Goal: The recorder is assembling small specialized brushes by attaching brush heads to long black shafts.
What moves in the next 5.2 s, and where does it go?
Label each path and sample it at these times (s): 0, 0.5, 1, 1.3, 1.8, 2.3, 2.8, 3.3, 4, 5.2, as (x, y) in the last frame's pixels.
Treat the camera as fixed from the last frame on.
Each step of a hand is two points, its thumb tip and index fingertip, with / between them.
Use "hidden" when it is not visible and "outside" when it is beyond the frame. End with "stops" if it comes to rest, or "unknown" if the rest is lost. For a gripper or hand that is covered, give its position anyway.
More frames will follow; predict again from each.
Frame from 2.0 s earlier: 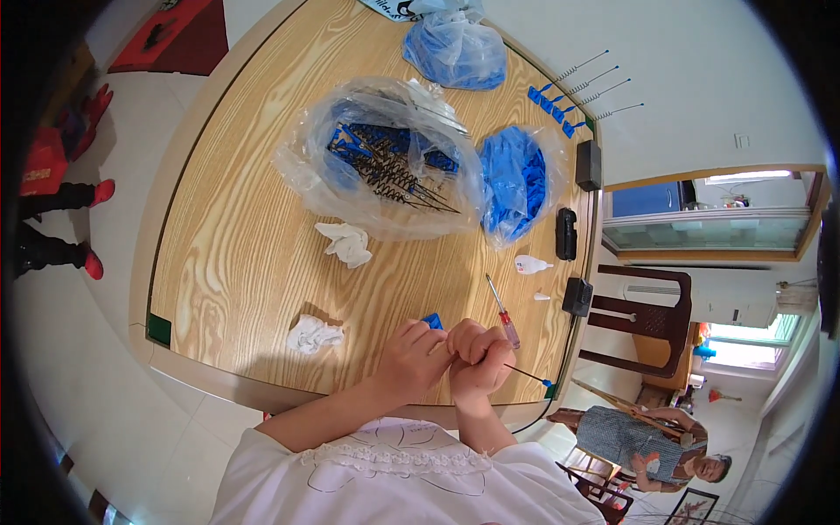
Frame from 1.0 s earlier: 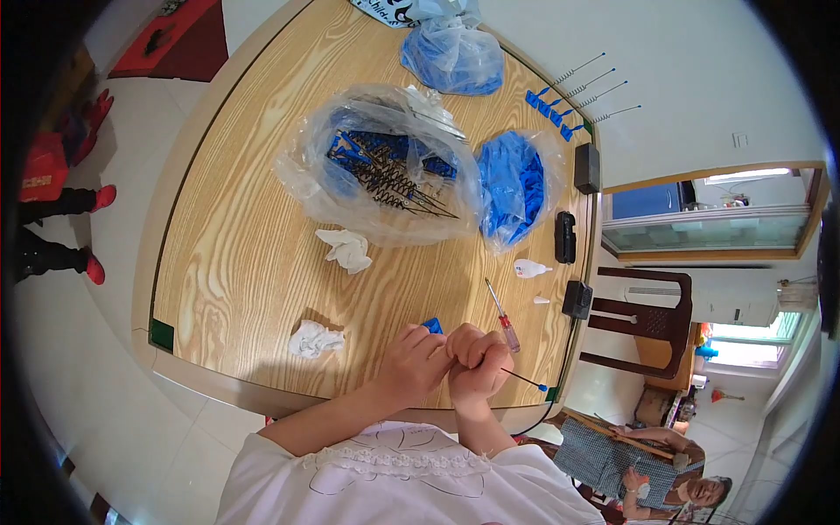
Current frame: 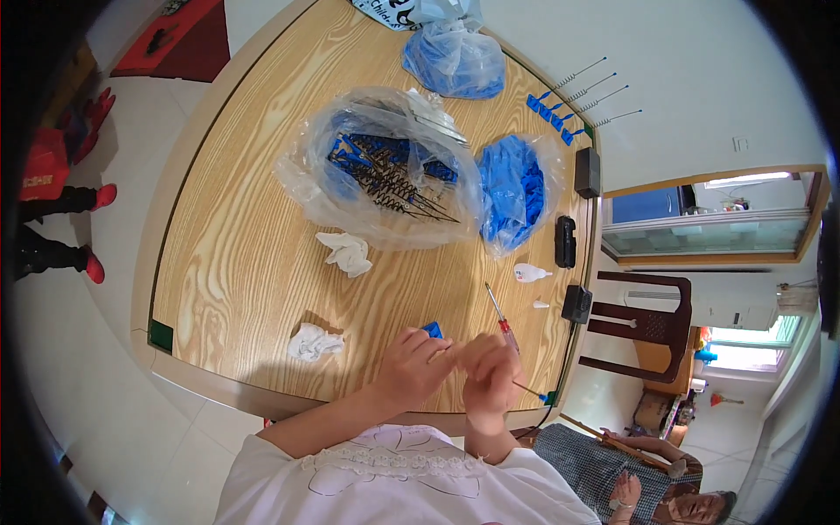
right hand: (501, 354)/(479, 370) (518, 353)/(484, 374) stops

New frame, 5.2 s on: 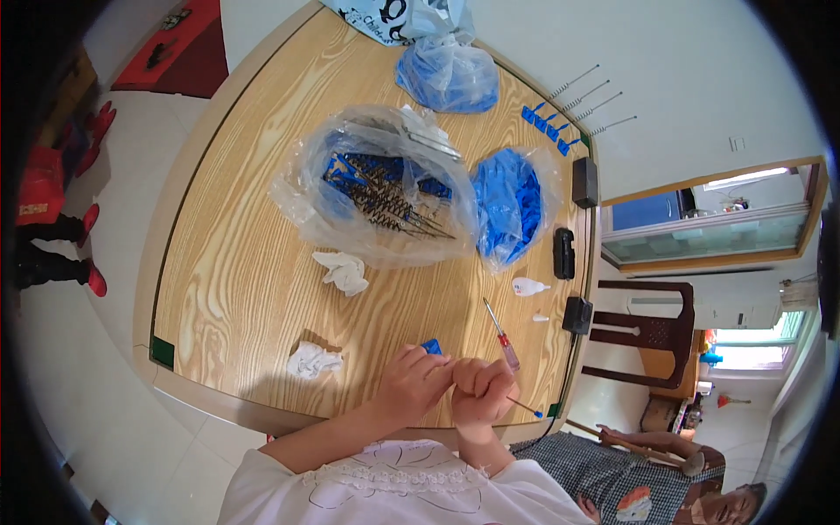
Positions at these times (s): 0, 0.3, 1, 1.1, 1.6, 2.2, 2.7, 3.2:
black coiled shaft with blue square head: (476, 383) (476, 386) (475, 386) (475, 387) (479, 380) (463, 339) (486, 273) (462, 291)
left hand: (450, 380)/(452, 366) (445, 387)/(449, 369) (448, 386)/(451, 371) (448, 386)/(451, 372) (451, 378)/(453, 366) (452, 348)/(451, 336) (483, 319)/(489, 296) (468, 343)/(481, 315)
right hand: (513, 372)/(482, 392) (511, 378)/(479, 397) (513, 389)/(479, 401) (513, 388)/(479, 400) (506, 365)/(484, 388) (482, 351)/(485, 338) (447, 338)/(463, 322) (432, 338)/(443, 332)

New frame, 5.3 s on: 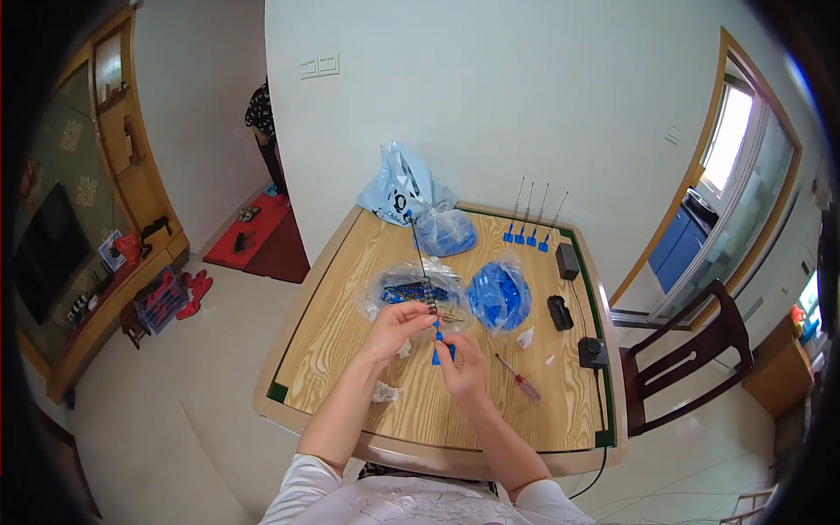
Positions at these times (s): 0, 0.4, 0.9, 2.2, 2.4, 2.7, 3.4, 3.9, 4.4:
black coiled shaft with blue square head: (430, 299) (437, 311) (447, 317) (437, 318) (437, 319) (436, 316) (439, 317) stops
small white glue bottle: (526, 339) (526, 339) (526, 339) (476, 347) (470, 340) (464, 334) stops
left hand: (431, 319)/(435, 314) (434, 328)/(436, 322) (436, 337)/(434, 326) stops
right hand: (441, 345)/(442, 342) (436, 353)/(431, 346) (457, 356)/(455, 344) (484, 356)/(482, 339) (482, 348)/(477, 332) (477, 343)/(472, 325) stops

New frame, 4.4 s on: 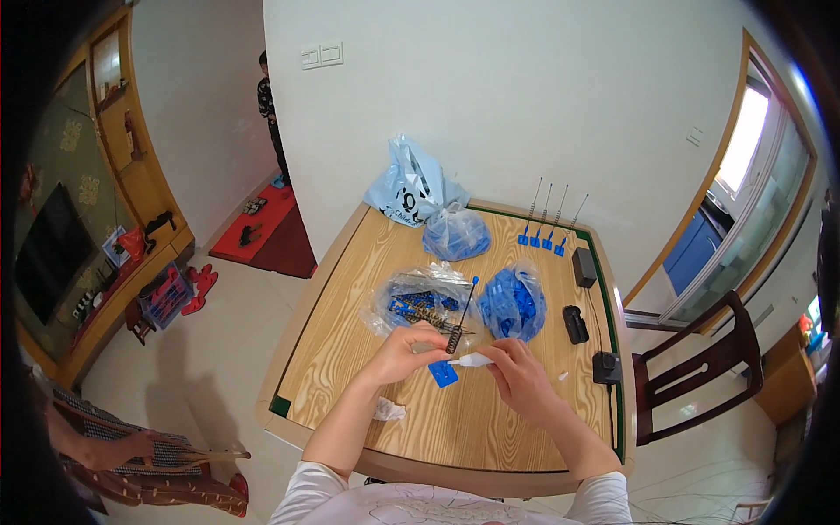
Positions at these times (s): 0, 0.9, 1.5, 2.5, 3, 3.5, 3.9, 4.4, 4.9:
small white glue bottle: (475, 360) (477, 360) (494, 363) (499, 365) (487, 356) (484, 357) (485, 359) (490, 360) (505, 370)
right hand: (491, 369)/(483, 349) (491, 368)/(483, 349) (495, 375)/(497, 358) (501, 374)/(504, 357) (495, 367)/(496, 350) (495, 367)/(493, 351) (495, 367)/(493, 352) (496, 370)/(497, 354) (502, 379)/(504, 362)

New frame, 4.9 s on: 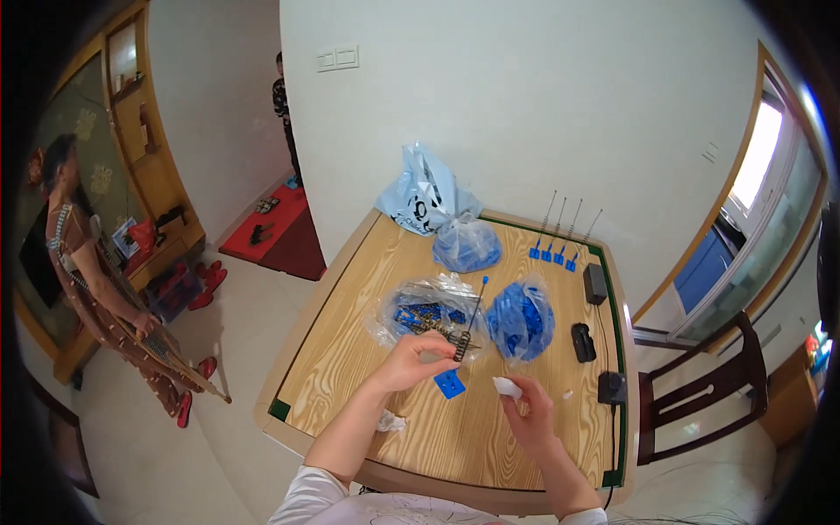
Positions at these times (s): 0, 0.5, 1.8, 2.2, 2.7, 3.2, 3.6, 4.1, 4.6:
small white glue bottle: (508, 387) (498, 376) (482, 374) stops
right hand: (505, 396)/(508, 379) (505, 385)/(507, 367) (497, 382)/(492, 365) stops

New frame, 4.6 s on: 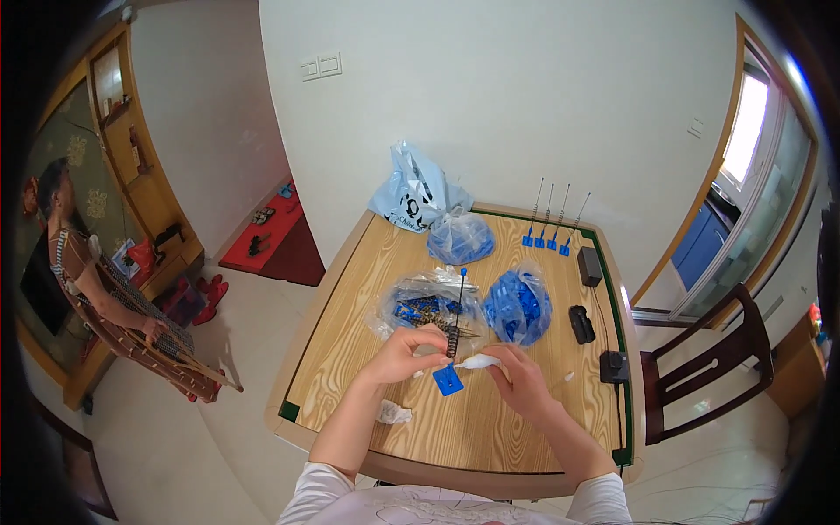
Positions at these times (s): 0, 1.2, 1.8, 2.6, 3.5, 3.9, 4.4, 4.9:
black coiled shaft with blue square head: (453, 343) (450, 329) (456, 330) (457, 330) (432, 298) (440, 298) (431, 299) (431, 297)
left hand: (447, 364)/(448, 354) (447, 351)/(443, 342) (450, 349)/(445, 341) (450, 350)/(448, 341) (432, 328)/(431, 320) (436, 327)/(440, 318) (433, 326)/(432, 320) (430, 329)/(428, 326)
right hand: (491, 368)/(488, 352) (491, 367)/(489, 349) (493, 365)/(489, 347) (494, 366)/(490, 349) (488, 382)/(495, 369) (451, 361)/(442, 350) (440, 353)/(439, 346) (435, 351)/(436, 343)

